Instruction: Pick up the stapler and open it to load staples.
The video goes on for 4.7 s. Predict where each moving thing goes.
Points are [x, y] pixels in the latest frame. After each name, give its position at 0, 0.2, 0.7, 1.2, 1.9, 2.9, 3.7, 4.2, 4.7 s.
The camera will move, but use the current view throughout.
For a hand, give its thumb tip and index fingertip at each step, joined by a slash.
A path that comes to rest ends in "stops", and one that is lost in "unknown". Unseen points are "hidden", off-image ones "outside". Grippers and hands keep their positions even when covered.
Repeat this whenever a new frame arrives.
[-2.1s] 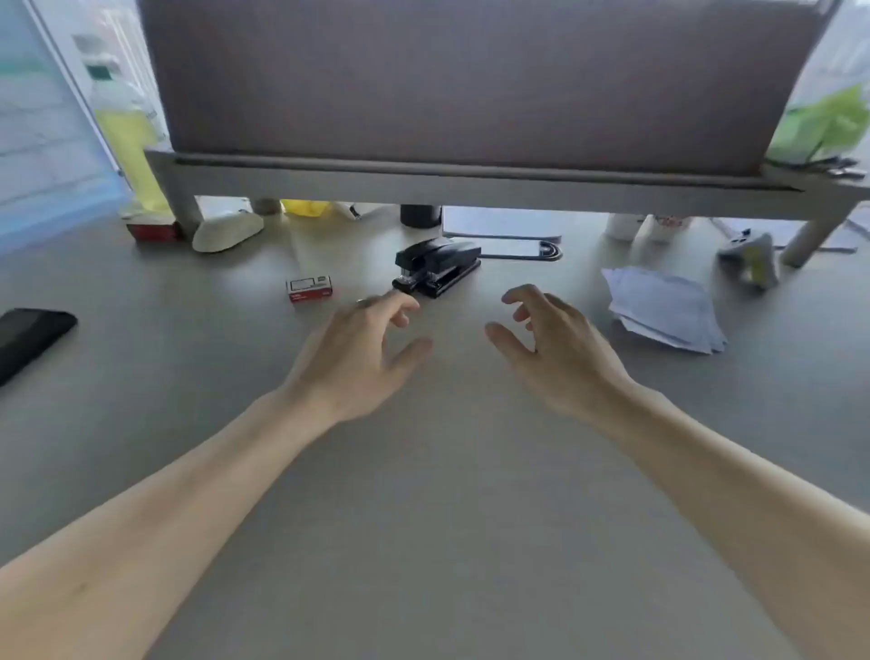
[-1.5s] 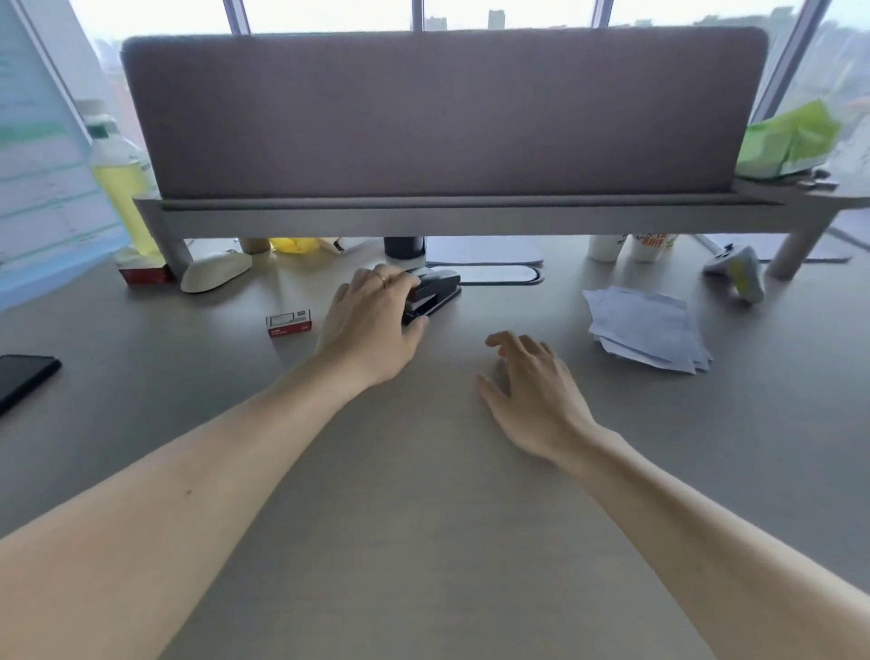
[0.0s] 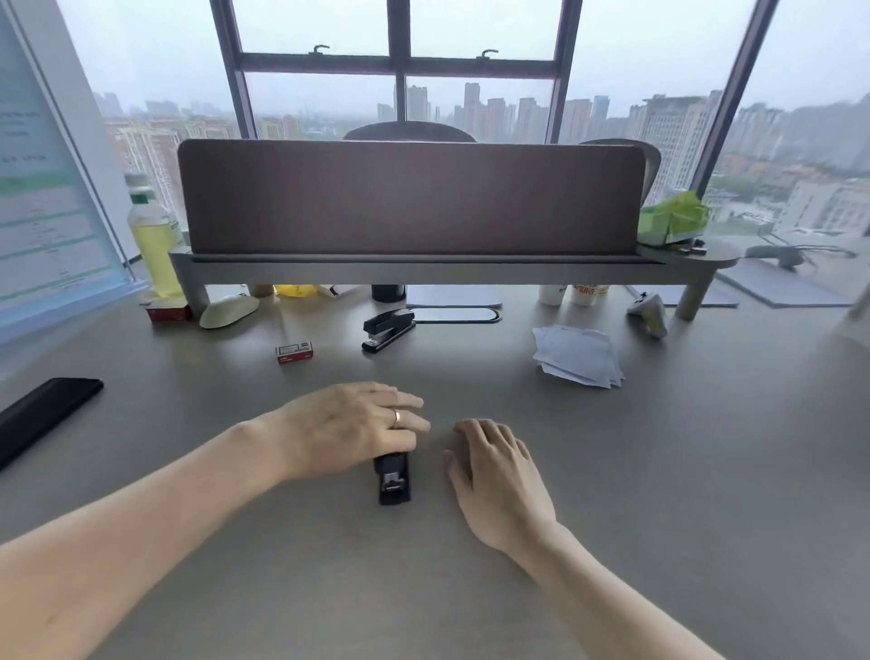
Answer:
large black stapler: [393, 476] [401, 441] [413, 497] [352, 505] [359, 487] stops
small red and white staple box: [294, 352] [294, 352] [294, 352] [294, 352] hidden [399, 433] [404, 435] stops
left hand: [378, 437]/[396, 451] [409, 442]/[398, 424] [443, 509]/[435, 479] [241, 464]/[260, 467] [322, 350]/[311, 343] [399, 450]/[403, 409] [398, 453]/[409, 431] [392, 457]/[394, 432] [385, 453]/[382, 438]
right hand: [450, 447]/[453, 433] [473, 427]/[454, 436] [434, 519]/[448, 509] [420, 510]/[434, 495] [442, 414]/[435, 418] [463, 421]/[447, 426] [412, 451]/[425, 418] [416, 449]/[414, 429] [417, 447]/[415, 428]

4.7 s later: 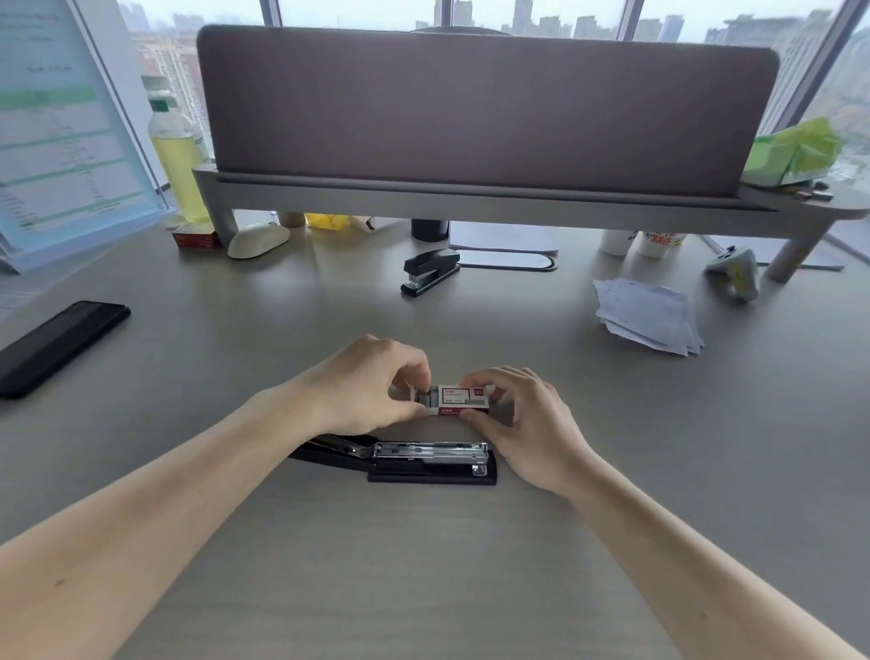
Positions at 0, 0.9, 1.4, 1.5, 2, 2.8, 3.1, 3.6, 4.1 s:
large black stapler: [408, 460] [408, 460] [408, 460] [408, 460] [408, 460] [442, 477] [445, 478] stops
small red and white staple box: [458, 400] [460, 400] [469, 416] stops
strip of metal staples: [424, 399] [429, 392] [440, 360] [439, 361] [442, 372] [453, 452] stops
left hand: [428, 411]/[425, 393] [430, 383]/[423, 389] [440, 353]/[435, 366] [440, 354]/[431, 364] [442, 383]/[442, 372] [451, 457]/[455, 448] [452, 454]/[459, 450] [460, 454]/[463, 448] [444, 462]/[439, 452]
right hand: [463, 407]/[462, 386] [460, 407]/[463, 374] [440, 373]/[443, 365] [443, 372]/[441, 366] [449, 377]/[446, 368] [468, 479]/[473, 441] stops

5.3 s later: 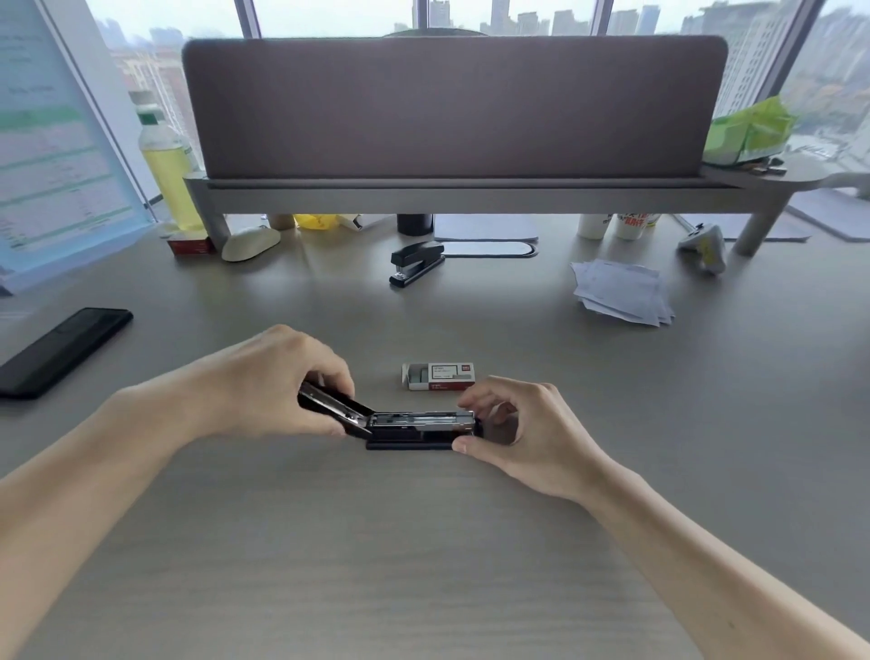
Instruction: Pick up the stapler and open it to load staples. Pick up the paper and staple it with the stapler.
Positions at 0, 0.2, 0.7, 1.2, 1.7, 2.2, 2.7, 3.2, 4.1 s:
large black stapler: [401, 426] [407, 422] [436, 418] [439, 421] [461, 418] [462, 419] [453, 418] stops
white paper sheet with staples: [621, 290] [621, 290] [621, 290] [621, 290] [621, 290] [621, 290] [621, 290] [617, 279] [579, 260]
left hand: [344, 433]/[350, 408] [387, 405]/[387, 363] [446, 419]/[446, 402] [455, 345]/[440, 409] [455, 357]/[437, 402] [457, 358]/[440, 412] [555, 338]/[537, 349] [572, 384]/[528, 378] [571, 316]/[550, 359]
right hand: [454, 441]/[461, 407] [453, 442]/[461, 409] [457, 440]/[462, 408] [455, 441]/[460, 393] [455, 441]/[457, 387] [456, 442]/[456, 387] [550, 395]/[528, 385] [615, 311]/[612, 303] [625, 272]/[617, 272]

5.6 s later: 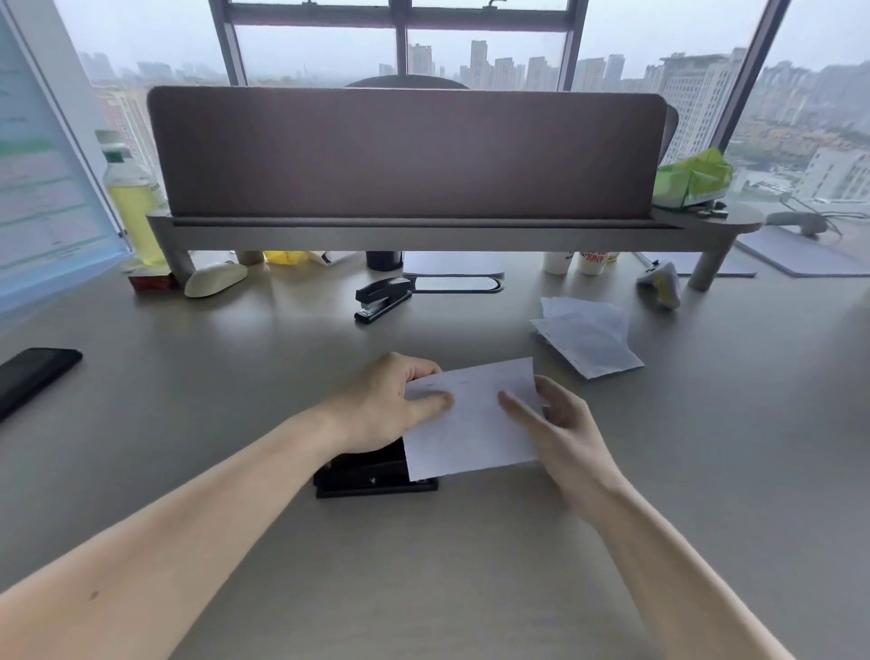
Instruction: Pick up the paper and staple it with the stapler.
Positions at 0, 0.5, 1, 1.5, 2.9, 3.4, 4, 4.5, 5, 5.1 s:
large black stapler: [370, 472] [393, 479] [395, 482] [391, 483] [376, 481] [397, 485] [400, 488] [402, 493] stops
white paper sheet with staples: [472, 418] [498, 451] [491, 461] [489, 461] [489, 466] stops
left hand: [453, 393]/[450, 405] [419, 406]/[402, 442] [422, 410]/[403, 445] [410, 409]/[398, 448] [409, 403]/[403, 392] [440, 385]/[427, 423] [436, 392]/[428, 430] [443, 394]/[435, 432] stops
right hand: [502, 386]/[490, 390] [537, 438]/[520, 440] [536, 454]/[523, 468] [536, 456]/[535, 476] [537, 456]/[527, 473] [535, 458]/[532, 477] [530, 457]/[531, 478] [530, 457]/[538, 478] stops

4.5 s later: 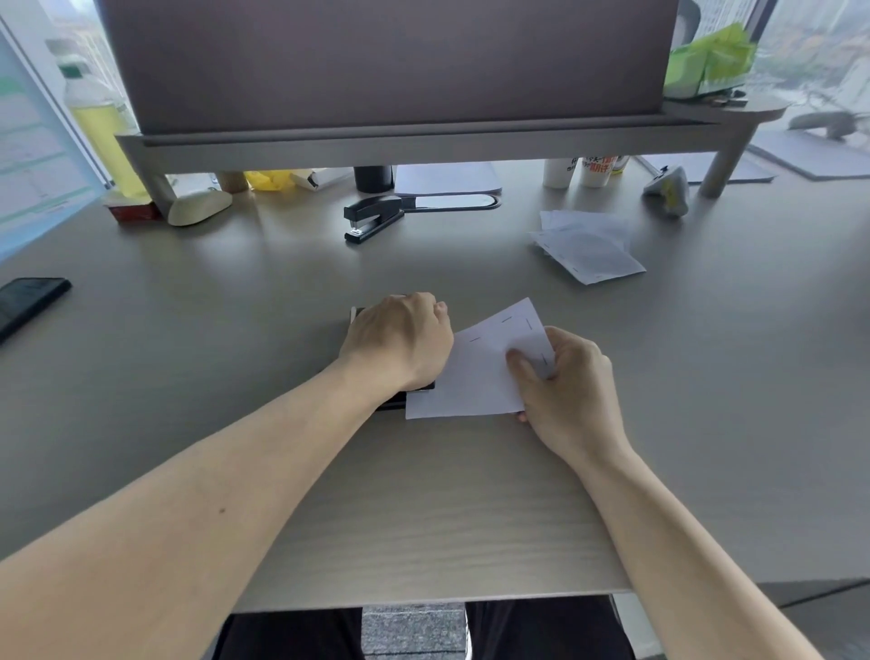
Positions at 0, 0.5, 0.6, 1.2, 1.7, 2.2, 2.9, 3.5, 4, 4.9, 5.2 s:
large black stapler: [397, 395] [393, 396] [396, 399] [396, 397] [373, 381] [361, 369] [323, 368] stops
white paper sheet with staples: [481, 365] [483, 365] [482, 365] [484, 365] [479, 365] [478, 365] [500, 315] [451, 478] [440, 479] [437, 469] [437, 471]
left hand: [434, 296]/[427, 334] [438, 297]/[426, 334] [440, 298]/[427, 335] [444, 302]/[431, 330] [420, 271]/[403, 305] [384, 390]/[392, 355] [416, 319]/[405, 322] [408, 402]/[405, 425] [394, 409]/[400, 415] [376, 415]/[378, 419] [386, 414]/[380, 417]
right hand: [524, 354]/[532, 375] [522, 351]/[535, 373] [521, 351]/[532, 373] [524, 354]/[535, 373] [526, 357]/[529, 375] [527, 355]/[525, 370] [537, 319]/[524, 317] [419, 403]/[430, 351] [446, 410]/[446, 408] [480, 424]/[451, 419] [461, 411]/[452, 412]

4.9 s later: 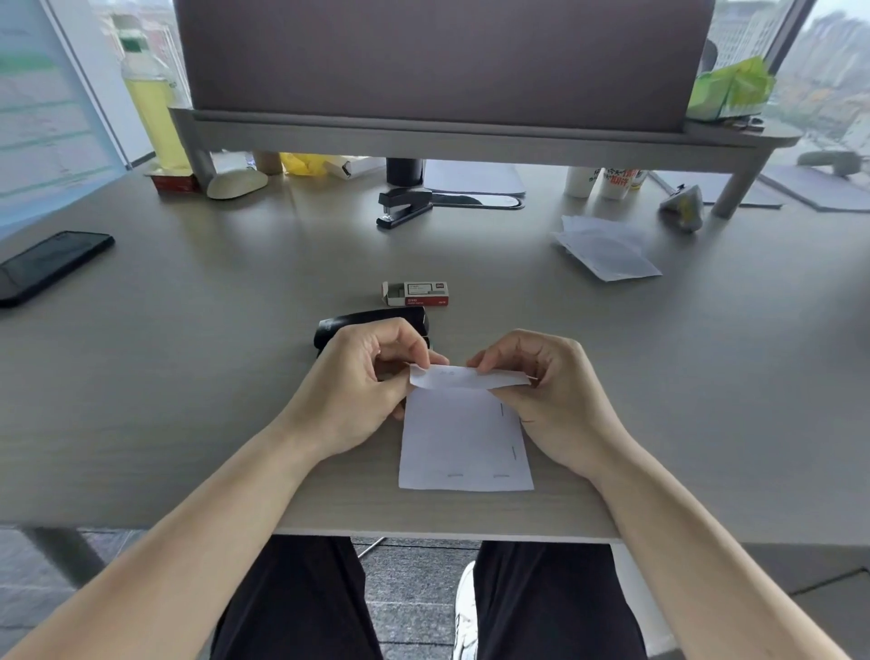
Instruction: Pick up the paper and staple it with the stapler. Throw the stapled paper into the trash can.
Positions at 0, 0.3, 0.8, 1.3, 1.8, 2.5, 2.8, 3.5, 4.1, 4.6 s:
white paper sheet with staples: [465, 429] [465, 430] [466, 430] [510, 307] [771, 365] outside outside outside outside outside
left hand: [410, 374]/[416, 374] [421, 373]/[418, 372] [428, 371]/[420, 372] [461, 246]/[466, 281] [659, 345]/[664, 361] outside outside outside outside outside
right hand: [506, 392]/[483, 381] [490, 378]/[484, 374] [488, 376]/[482, 375] [547, 336]/[575, 301] [851, 386]/[843, 393] outside outside outside outside outside

